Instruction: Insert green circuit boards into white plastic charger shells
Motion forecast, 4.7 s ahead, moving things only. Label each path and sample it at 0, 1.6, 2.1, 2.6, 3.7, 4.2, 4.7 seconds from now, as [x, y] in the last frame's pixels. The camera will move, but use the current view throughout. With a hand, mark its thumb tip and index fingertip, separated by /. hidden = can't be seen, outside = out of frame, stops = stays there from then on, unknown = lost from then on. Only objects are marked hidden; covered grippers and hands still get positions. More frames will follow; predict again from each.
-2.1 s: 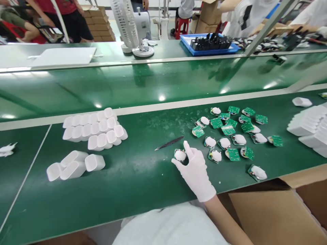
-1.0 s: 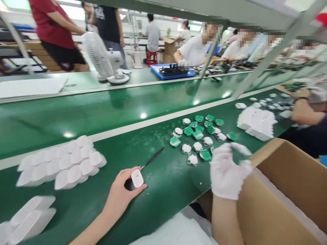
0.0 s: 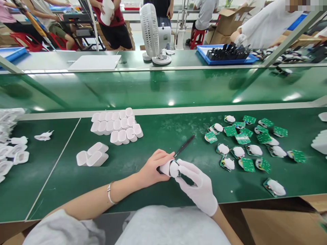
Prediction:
white plastic charger shell: [168, 168] [164, 164] hidden hidden [160, 159] [162, 161] [162, 163]
green circuit board with white cap: [174, 169] [167, 162] hidden hidden [179, 161] [170, 161] [170, 163]
pile of green circuit boards: [247, 143] [249, 139] [270, 134] [278, 138] [274, 138] stops
left hand: [170, 171]/[177, 153] [169, 169]/[167, 154] unknown
right hand: [181, 175]/[178, 169] [195, 140]/[198, 128] [229, 133]/[224, 127] [235, 116]/[233, 110] [179, 167]/[182, 154] [174, 166]/[171, 156] [173, 166]/[168, 158]

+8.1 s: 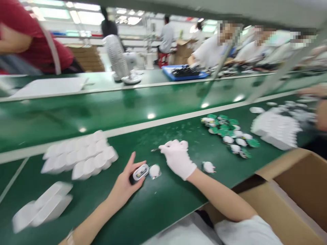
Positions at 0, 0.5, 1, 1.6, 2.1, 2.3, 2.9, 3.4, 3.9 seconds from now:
white plastic charger shell: [140, 173] [149, 150] [158, 127] [158, 109] [157, 121] [162, 123] [170, 125] [159, 108] [149, 114]
black tweezers: [157, 149] [161, 151] [165, 153] stops
white plastic charger shell: [111, 154] [111, 154] [111, 154] [111, 154] [111, 154] [111, 154] [119, 157] [121, 159] [125, 160]

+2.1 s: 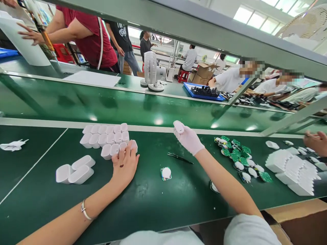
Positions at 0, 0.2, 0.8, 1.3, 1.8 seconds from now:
white plastic charger shell: [179, 127] [184, 131] [187, 134] [180, 117] [172, 120]
white plastic charger shell: [133, 146] [133, 146] [138, 149] [140, 152] [142, 154]
left hand: [136, 154]/[135, 147] [133, 153]/[135, 148] [140, 155]/[139, 154] [143, 156]/[140, 149] [145, 158]/[142, 148]
right hand: [181, 124]/[176, 123] [187, 128]/[181, 126] [189, 131]/[185, 131] [178, 117]/[177, 118] [158, 177]/[162, 171]

